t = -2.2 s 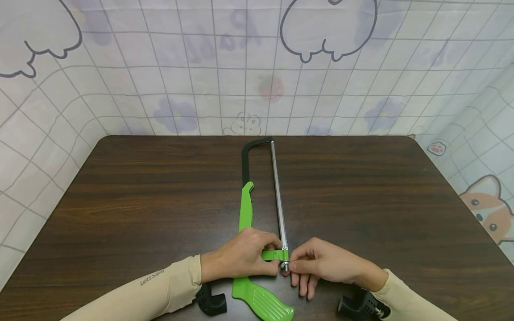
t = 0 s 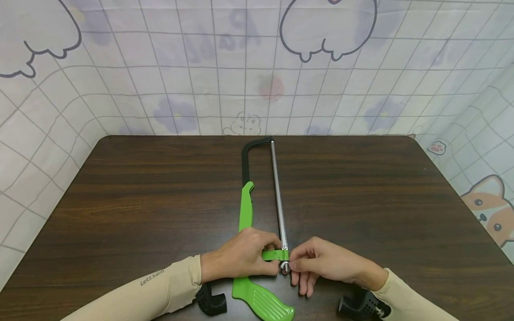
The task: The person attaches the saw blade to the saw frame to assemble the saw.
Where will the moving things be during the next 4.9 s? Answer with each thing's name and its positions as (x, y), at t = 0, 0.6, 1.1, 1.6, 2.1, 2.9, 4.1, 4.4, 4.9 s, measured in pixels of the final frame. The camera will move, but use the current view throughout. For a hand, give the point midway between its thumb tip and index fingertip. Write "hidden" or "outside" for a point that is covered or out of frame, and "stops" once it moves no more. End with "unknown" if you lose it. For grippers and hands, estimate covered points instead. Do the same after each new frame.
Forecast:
right hand: (290, 269) (289, 270) (288, 269) (289, 271) (289, 269) (289, 269) (288, 262) (289, 259) (288, 257)

